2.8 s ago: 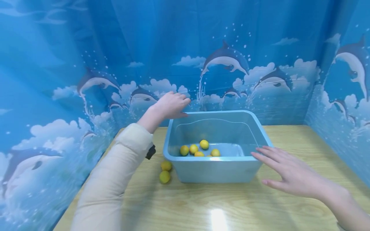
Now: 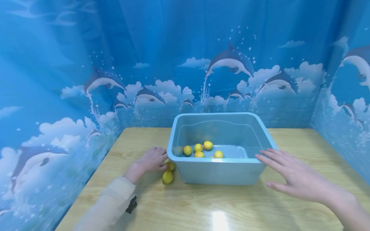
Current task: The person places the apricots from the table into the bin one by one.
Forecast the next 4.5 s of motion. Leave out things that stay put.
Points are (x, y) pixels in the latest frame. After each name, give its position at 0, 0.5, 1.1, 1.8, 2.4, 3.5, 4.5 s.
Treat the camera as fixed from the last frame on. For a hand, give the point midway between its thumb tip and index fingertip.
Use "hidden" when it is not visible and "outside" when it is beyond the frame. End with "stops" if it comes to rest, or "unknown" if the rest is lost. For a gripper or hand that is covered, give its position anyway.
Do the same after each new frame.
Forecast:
yellow apricot: (171, 166) (170, 165) (168, 164) (162, 155) (155, 145) (170, 119) (197, 119)
left hand: (169, 162) (169, 163) (168, 165) (161, 158) (155, 147) (169, 121) (195, 121)

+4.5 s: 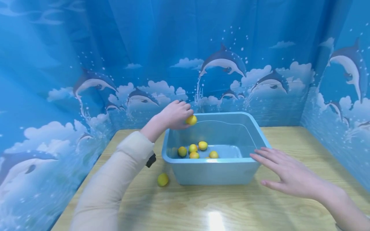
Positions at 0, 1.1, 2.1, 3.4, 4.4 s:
yellow apricot: (191, 120) (241, 156) stops
left hand: (190, 122) (184, 118) (159, 139) (161, 178) (161, 178)

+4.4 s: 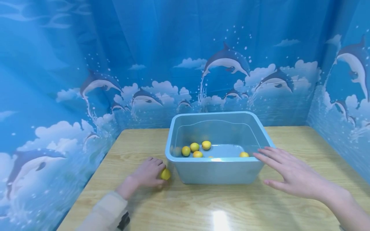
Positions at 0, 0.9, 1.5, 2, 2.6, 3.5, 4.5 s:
yellow apricot: (165, 175) (158, 156) (156, 140) (154, 128) (161, 120) (180, 111) (205, 112)
left hand: (165, 177) (158, 159) (156, 143) (153, 130) (160, 123) (179, 114) (204, 115)

